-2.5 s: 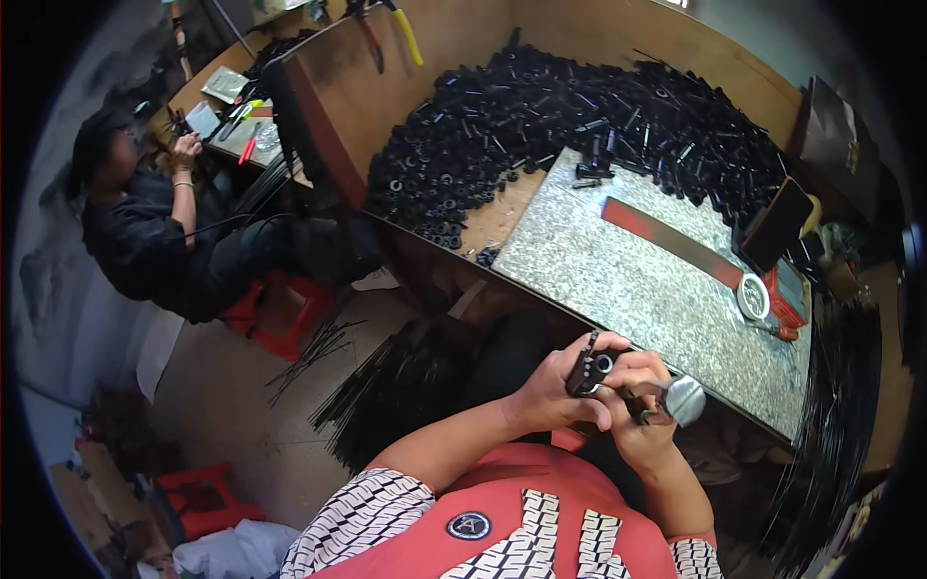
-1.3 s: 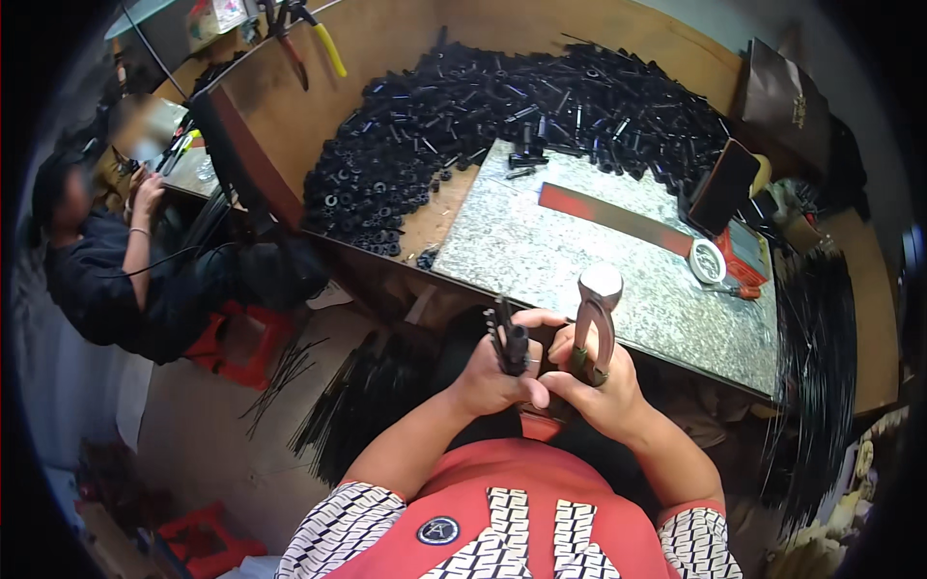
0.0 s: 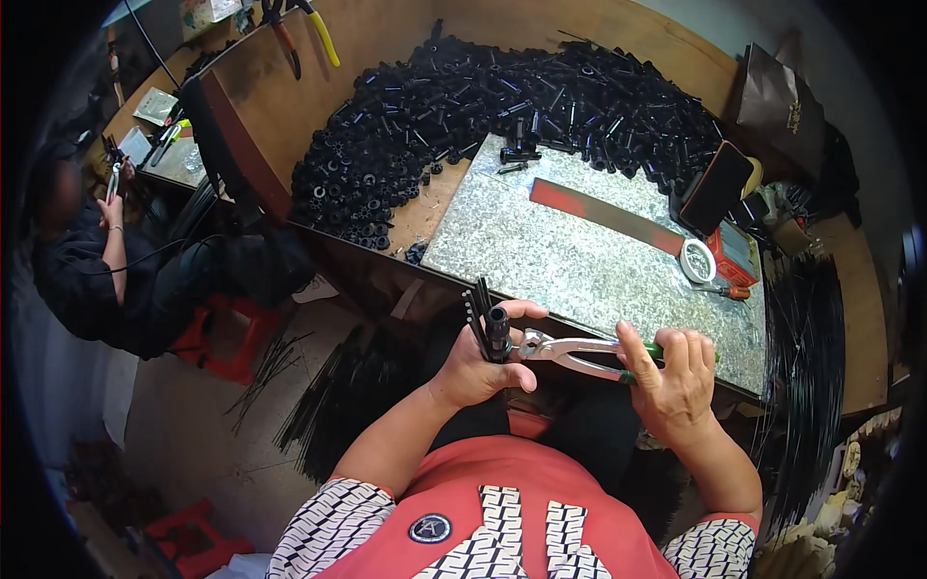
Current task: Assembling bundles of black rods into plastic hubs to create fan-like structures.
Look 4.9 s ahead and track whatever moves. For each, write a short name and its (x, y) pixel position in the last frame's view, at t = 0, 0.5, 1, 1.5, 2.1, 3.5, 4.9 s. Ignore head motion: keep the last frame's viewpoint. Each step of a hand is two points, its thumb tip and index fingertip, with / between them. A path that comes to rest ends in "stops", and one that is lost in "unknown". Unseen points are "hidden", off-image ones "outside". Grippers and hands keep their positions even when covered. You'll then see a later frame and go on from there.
green-handled end-cutting pliers: (587, 356) (582, 357) (572, 368) (572, 370) (575, 372) (599, 318) (632, 306)
black rod bundle with hub: (490, 331) (488, 327) (481, 335) (485, 336) (493, 336) (406, 285) (581, 365)
left hand: (530, 385)/(537, 307) (538, 384)/(539, 308) (540, 389)/(539, 328) (538, 396)/(549, 335) (547, 398)/(548, 338) (397, 303)/(483, 276) (644, 279)/(637, 216)
right hand: (635, 355)/(624, 324) (623, 367)/(616, 325) (604, 386)/(602, 333) (606, 385)/(601, 336) (615, 385)/(607, 338) (619, 367)/(635, 307) (533, 404)/(547, 402)

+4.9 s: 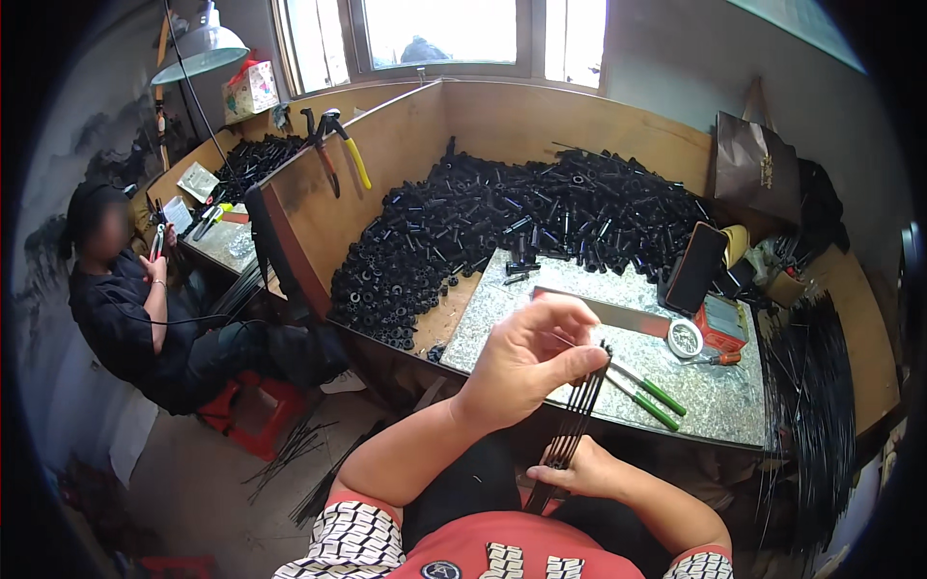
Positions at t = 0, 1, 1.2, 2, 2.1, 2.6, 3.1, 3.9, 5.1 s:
black rod bundle with hub: (568, 434) (591, 360) (597, 358) (582, 385) (582, 380) (579, 373) (582, 370) (583, 372) (622, 410)
small black plastic hub: hidden hidden hidden (541, 291) (546, 293) (552, 297) (569, 307) (576, 317) (617, 383)
left hand: (597, 359)/(592, 314) (506, 294)/(499, 281) (417, 335)/(405, 331) (523, 297)/(532, 278) (531, 300)/(542, 278) (542, 311)/(549, 285) (557, 323)/(566, 295) (563, 325)/(572, 305) (620, 377)/(652, 350)
right hand: (535, 475)/(549, 474) (600, 335)/(599, 340) (605, 329)/(606, 337) (583, 353)/(578, 360) (580, 353)/(575, 359) (577, 349)/(572, 356) (579, 347)/(575, 355) (577, 345)/(572, 364) (606, 414)/(610, 416)

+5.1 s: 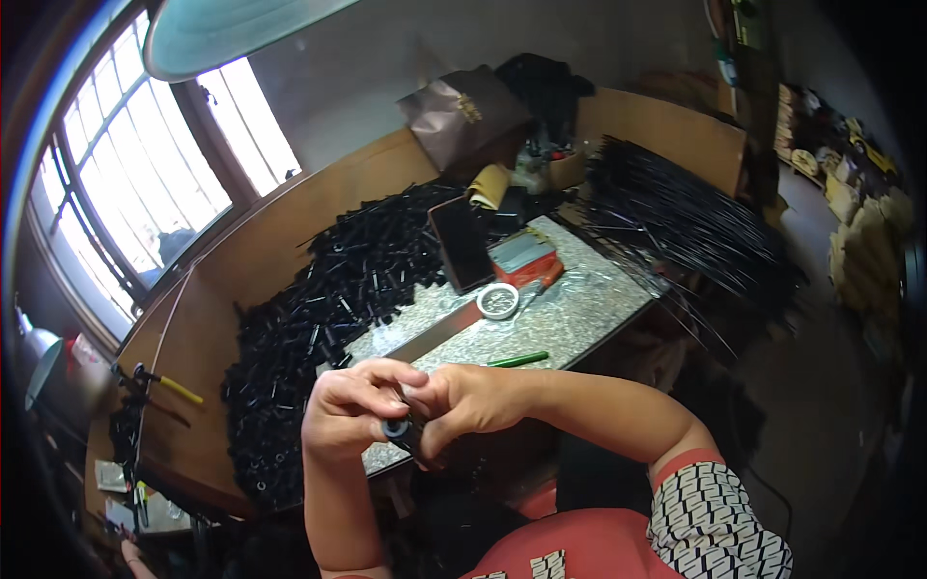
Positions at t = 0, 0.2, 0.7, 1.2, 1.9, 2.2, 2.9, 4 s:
green-handled end-cutting pliers: (504, 363) (504, 363) (504, 363) (504, 363) (472, 387) (472, 385) (503, 411) (544, 475)
black rod bundle with hub: (420, 441) (425, 405) (419, 426) (451, 423) (433, 436) (384, 464) (428, 483) (458, 488)
small black plastic hub: (395, 428) (376, 371) (386, 408) (434, 418) (409, 431) (366, 463) (424, 479) (454, 486)
left hand: (382, 429)/(389, 390) (373, 388)/(366, 351) (388, 414)/(385, 393) (457, 405)/(451, 393) (421, 424)/(396, 409) (382, 447)/(385, 445) (445, 461)/(423, 464) (486, 500)/(476, 472)
right hand: (419, 449)/(429, 446) (407, 416)/(423, 406) (421, 438)/(428, 427) (448, 428)/(468, 417) (502, 393)/(511, 369) (503, 393)/(511, 374) (514, 412)/(521, 390) (563, 480)/(559, 470)

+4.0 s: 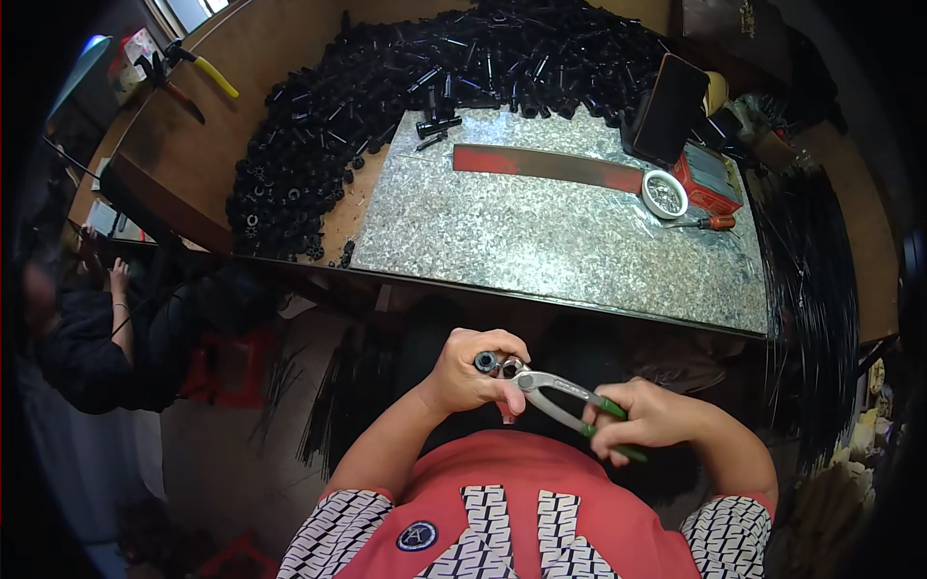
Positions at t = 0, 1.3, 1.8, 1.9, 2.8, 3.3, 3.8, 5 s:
green-handled end-cutting pliers: (568, 402) (561, 377) (554, 373) (554, 367) (629, 169) (628, 168) (633, 162) (579, 358)
black rod bundle with hub: (490, 368) (497, 363) (489, 360) (487, 359) (472, 386) (468, 378) (470, 369) (500, 369)
small black plastic hub: (487, 362) (495, 358) (487, 356) (486, 355) (470, 383) (466, 375) (468, 366) (498, 366)
left hand: (519, 413)/(517, 357) (537, 406)/(528, 350) (529, 400)/(523, 346) (533, 398)/(525, 340) (534, 428)/(516, 336) (525, 424)/(511, 329) (529, 411)/(506, 319) (561, 406)/(521, 304)
right hand: (596, 438)/(597, 422) (610, 404)/(577, 371) (569, 396)/(581, 377) (573, 385)/(587, 368) (665, 194)/(669, 193) (663, 195)/(666, 191) (661, 191)/(667, 188) (529, 378)/(523, 358)

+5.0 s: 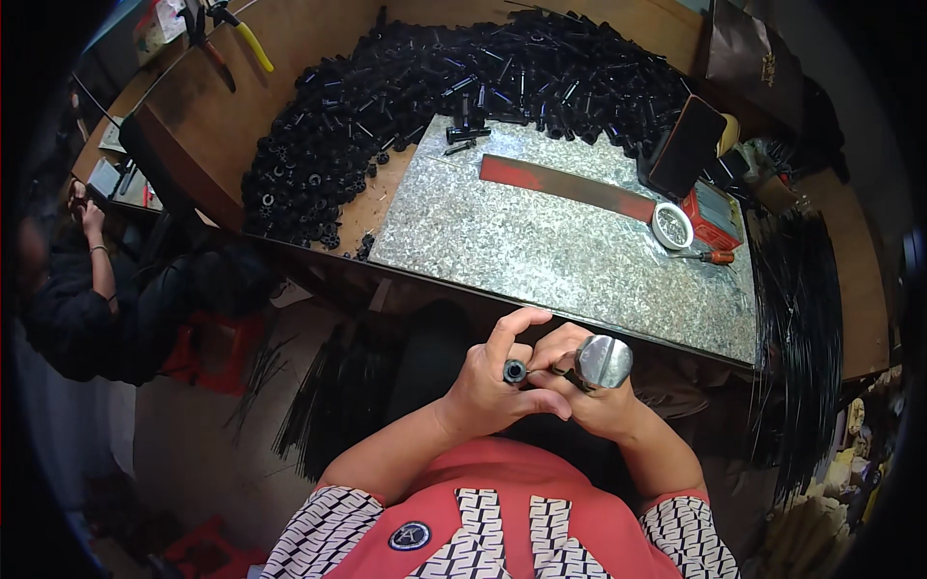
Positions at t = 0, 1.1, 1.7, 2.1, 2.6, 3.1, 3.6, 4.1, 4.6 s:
green-handled end-cutting pliers: (597, 366) (590, 373) (540, 405) (532, 325) (545, 355) (546, 353) (546, 357) (546, 355) (538, 362)
black rod bundle with hub: (516, 373) (513, 370) (503, 370) (456, 349) stops
small black plastic hub: (514, 371) (512, 366) (501, 366) (453, 343) stops
left hand: (569, 414)/(541, 313) (564, 395)/(541, 306) (548, 387)/(532, 308) (511, 397)/(480, 285) (514, 390)/(479, 285) (522, 388)/(485, 285) (528, 374)/(476, 286) (531, 378)/(488, 290) (525, 382)/(483, 293)
right hand: (540, 384)/(539, 365) (537, 381)/(535, 365) (524, 376)/(526, 366) (544, 379)/(550, 339) (590, 363)/(569, 313) (593, 360)/(576, 307) (582, 375)/(570, 319) (596, 356)/(574, 311) (585, 366)/(569, 320)

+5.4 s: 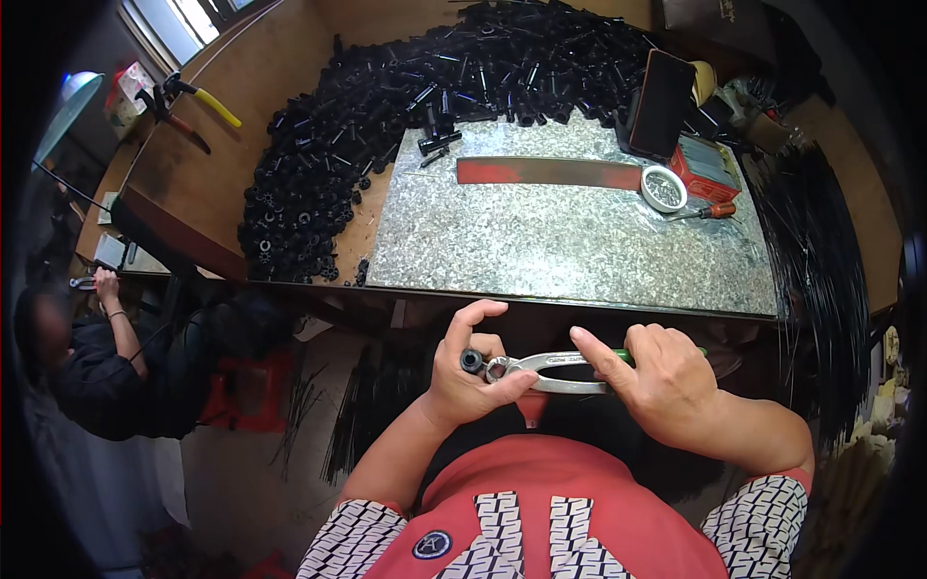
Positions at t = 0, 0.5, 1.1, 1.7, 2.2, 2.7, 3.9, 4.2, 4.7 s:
green-handled end-cutting pliers: (562, 372) (576, 321) (669, 262) stops
black rod bundle with hub: (474, 363) (438, 353) hidden hidden hidden hidden hidden hidden hidden
small black plastic hub: (471, 360) (434, 350) hidden hidden hidden hidden hidden hidden hidden
bundle of black hinged rods: hidden hidden hidden hidden (850, 219) (849, 293) (817, 112) (713, 100) (587, 131)
left hand: (532, 373)/(500, 305) (472, 353)/(430, 287) (127, 378)/(165, 295) (386, 343)/(373, 328) (398, 350)/(389, 331) (399, 356)/(390, 336) (491, 344)/(500, 285) (556, 197)/(486, 90) (647, 241)/(581, 77)
right hand: (619, 373)/(581, 331) (610, 359)/(603, 289) (780, 261)/(814, 242) (808, 280)/(817, 284) (851, 250)/(855, 261) (837, 294)/(848, 291) (851, 212)/(849, 183) (783, 218)/(779, 167) (638, 204)/(606, 128)

